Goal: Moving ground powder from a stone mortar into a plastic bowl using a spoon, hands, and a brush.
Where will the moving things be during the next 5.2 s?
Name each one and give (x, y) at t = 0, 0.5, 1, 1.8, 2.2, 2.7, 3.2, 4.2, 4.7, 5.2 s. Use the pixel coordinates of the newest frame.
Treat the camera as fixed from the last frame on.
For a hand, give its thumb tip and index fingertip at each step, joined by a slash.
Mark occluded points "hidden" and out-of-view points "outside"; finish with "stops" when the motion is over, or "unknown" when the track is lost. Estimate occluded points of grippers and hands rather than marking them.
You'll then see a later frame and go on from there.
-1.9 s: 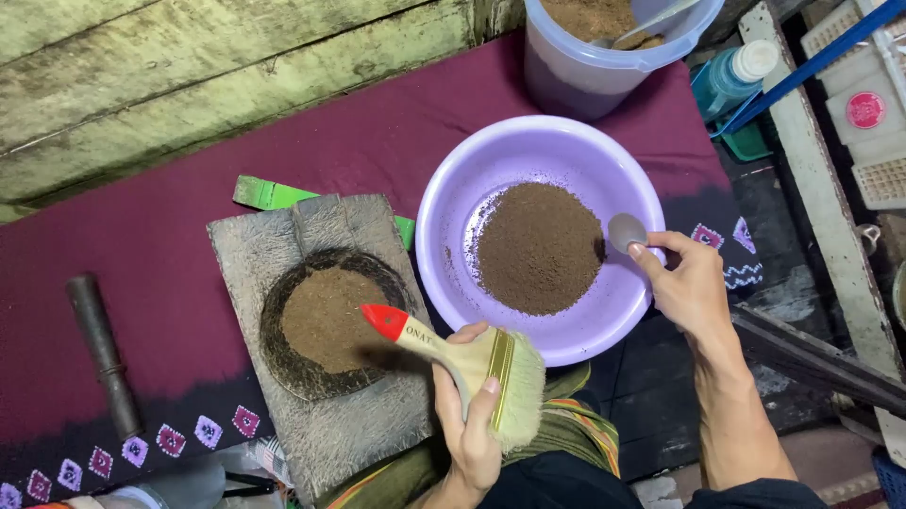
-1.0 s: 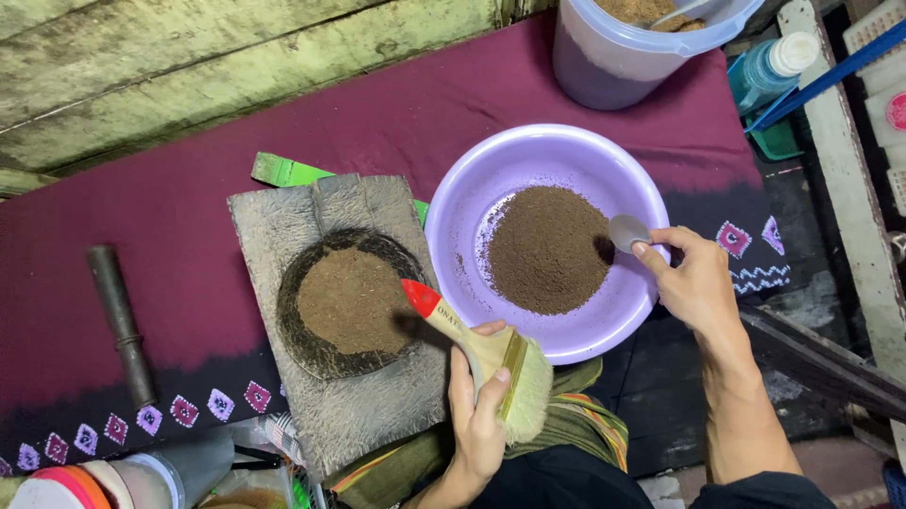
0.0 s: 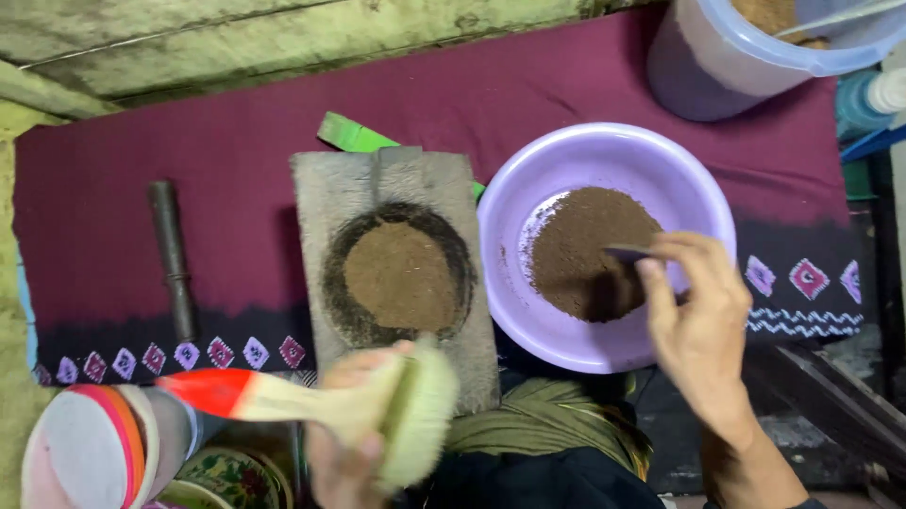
paintbrush with red-tipped handle: (340, 407) (270, 370) (283, 366) (256, 325) (219, 353) (247, 365) (245, 359) stops
metal spoon: (637, 254) (516, 280) (514, 275) (417, 237) (399, 249) (394, 246) (391, 239) (422, 290) (429, 268) (391, 232)
left hand: (371, 447)/(369, 382) (283, 396)/(290, 340) (281, 393)/(300, 338) (240, 351)/(244, 297) (227, 380)/(209, 332) (324, 359)/(248, 340) (324, 351)/(251, 332) (319, 348)/(250, 326) (320, 345)/(257, 324) (302, 354)/(242, 326)
right hand: (649, 259)/(652, 251) (525, 285)/(523, 285) (520, 281)/(517, 284) (449, 242)/(436, 241) (431, 256)/(416, 256) (422, 250)/(411, 245) (426, 244)/(414, 234) (452, 292)/(437, 293) (463, 271)/(445, 265) (421, 240)/(410, 240)

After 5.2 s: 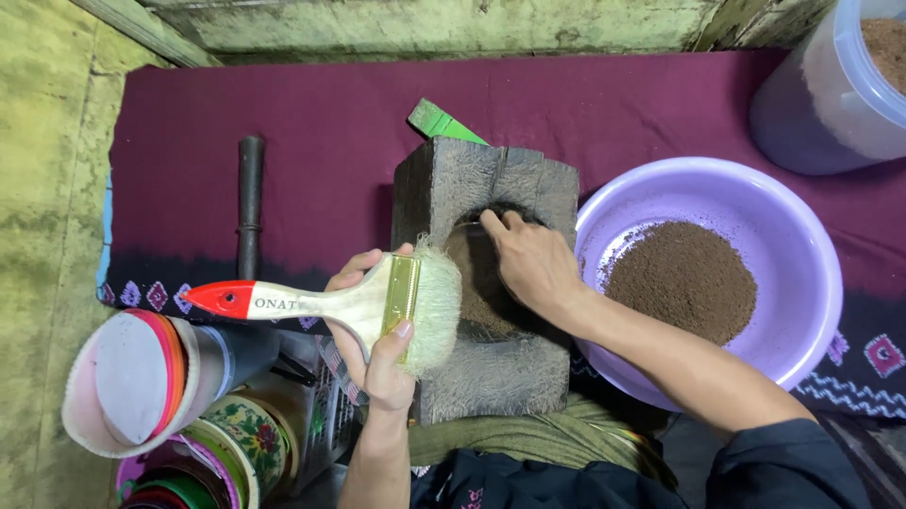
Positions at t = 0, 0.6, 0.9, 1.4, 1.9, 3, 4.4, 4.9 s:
paintbrush with red-tipped handle: (357, 305) (325, 317) (318, 349) (365, 285) (391, 274) (396, 274) stops
metal spoon: (478, 223) (473, 228) (480, 273) (453, 263) (466, 232) (462, 263) (456, 270) (472, 239)
left hand: (408, 316)/(360, 279) (374, 323)/(316, 289) (381, 332)/(311, 320) (409, 276)/(369, 261) (423, 274)/(386, 245) (419, 275)/(394, 248) stops
right hand: (507, 237)/(494, 234) (499, 243)/(489, 239) (520, 281)/(501, 272) (482, 275)/(467, 258) (499, 251)/(487, 235) (493, 279)/(479, 272) (486, 285)/(477, 267) (498, 250)/(490, 233)

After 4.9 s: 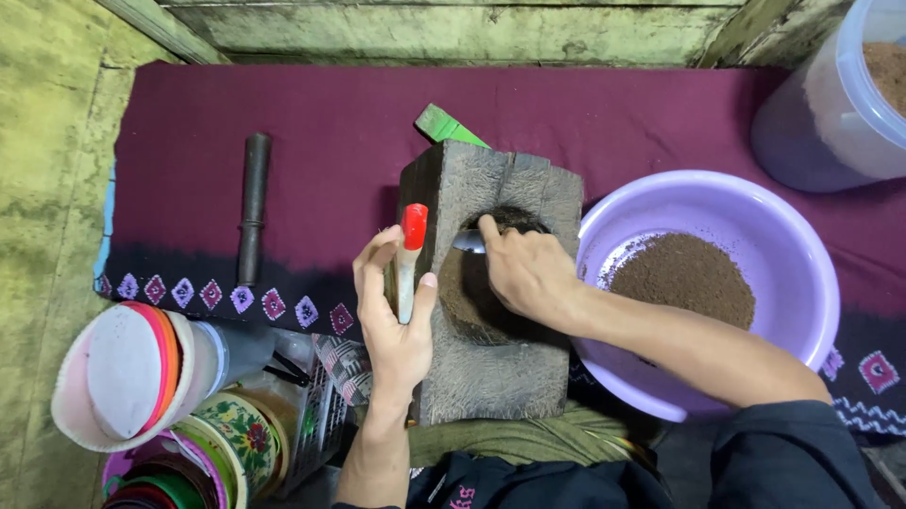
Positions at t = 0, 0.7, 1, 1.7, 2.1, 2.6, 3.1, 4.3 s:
paintbrush with red-tipped handle: (408, 270) (405, 271) (403, 267) (410, 270) (393, 278) (465, 393) (548, 401) (325, 330)
metal spoon: (476, 242) (472, 252) (459, 265) (459, 269) (463, 262) (468, 267) (470, 269) (480, 242)
left hand: (427, 274)/(403, 244) (428, 276)/(403, 245) (426, 274)/(399, 241) (430, 276)/(405, 243) (427, 276)/(392, 245) (337, 446)/(423, 431) (504, 403)/(523, 388) (388, 310)/(327, 303)
right hand: (502, 253)/(494, 236) (503, 267)/(497, 257) (482, 275)/(481, 268) (490, 289)/(479, 278) (497, 277)/(486, 266) (497, 289)/(485, 266) (496, 281)/(487, 261) (497, 248)/(498, 240)

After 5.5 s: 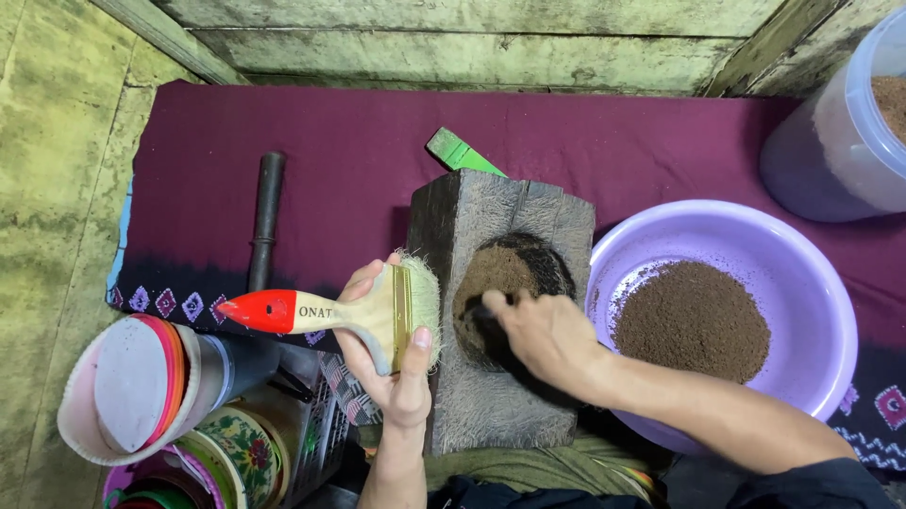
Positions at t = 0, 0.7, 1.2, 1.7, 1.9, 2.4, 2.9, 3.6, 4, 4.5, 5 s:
paintbrush with red-tipped handle: (361, 315) (370, 324) (396, 379) (573, 386) (559, 355) (484, 332) (496, 340) (587, 390) (572, 344) (428, 324) (423, 325)
metal spoon: (483, 307) (498, 315) (504, 330) (545, 289) (549, 289) (661, 310) (738, 308) (706, 313) (667, 318) (547, 276) (548, 317)
left hand: (421, 333)/(370, 283) (432, 333)/(382, 294) (434, 386)/(416, 352) (548, 393)/(590, 363) (552, 370)/(571, 336) (503, 348)/(508, 312) (514, 358)/(520, 325) (550, 387)/(569, 399) (550, 348)/(572, 337) (456, 325)/(428, 307) (456, 322)/(430, 303)
right hand: (524, 314)/(500, 304) (535, 328)/(527, 326) (537, 356)/(538, 356) (561, 299)/(559, 291) (569, 300)/(566, 291) (673, 319)/(679, 325) (755, 332)/(761, 308) (719, 338)/(713, 319) (688, 344)/(677, 319) (581, 295)/(550, 277) (569, 354)/(558, 334)

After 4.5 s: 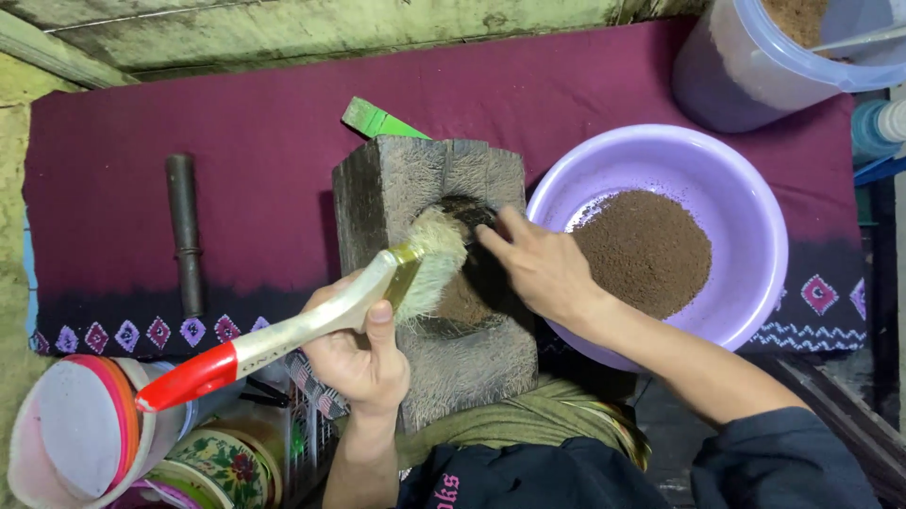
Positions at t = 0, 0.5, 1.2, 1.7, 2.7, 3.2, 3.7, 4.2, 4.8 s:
paintbrush with red-tipped handle: (347, 304) (340, 306) (345, 317) (515, 338) (444, 287) (304, 325) (336, 303) (377, 279) (564, 197)
metal spoon: (477, 233) (489, 274) (525, 268) (553, 263) (611, 250) (550, 211) (538, 256) (525, 278) (494, 318)
left hand: (376, 299)/(344, 286) (373, 296)/(344, 282) (376, 312)/(352, 296) (508, 352)/(512, 331) (466, 299)/(452, 273) (335, 327)/(286, 313) (366, 294)/(338, 283) (400, 276)/(386, 255) (539, 219)/(559, 182)
right hand: (514, 246)/(481, 234) (514, 306)/(502, 289) (458, 308)/(472, 308) (570, 270)/(576, 286) (630, 264)/(633, 246) (574, 230)/(561, 208) (559, 283)/(547, 262) (550, 295)/(539, 282) (536, 348)/(513, 312)

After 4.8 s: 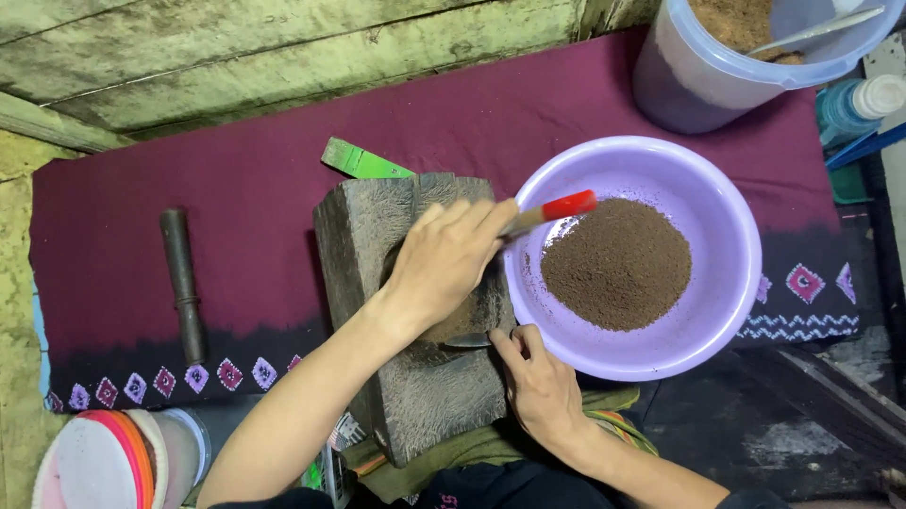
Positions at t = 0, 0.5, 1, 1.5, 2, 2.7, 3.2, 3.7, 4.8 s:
paintbrush with red-tipped handle: (521, 222) (530, 233) (583, 246) (561, 199) (314, 268) (239, 417) (256, 419) (280, 429) (296, 434)
metal spoon: (478, 341) (469, 349) (457, 357) (462, 355) (477, 332) (429, 252) (438, 260) (452, 298) (483, 318)
left hand: (501, 245)/(513, 209) (519, 262)/(509, 239) (549, 247)/(558, 236) (555, 228)/(552, 200) (337, 276)/(315, 255) (265, 413)/(228, 405) (286, 407)/(246, 406) (310, 414)/(276, 411) (327, 420)/(284, 417)
right hand: (523, 366)/(495, 333) (505, 373)/(487, 342) (493, 381)/(472, 347) (487, 373)/(476, 345) (508, 336)/(490, 317) (459, 258)/(419, 235) (454, 270)/(426, 243) (475, 306)/(447, 277) (498, 321)/(477, 297)

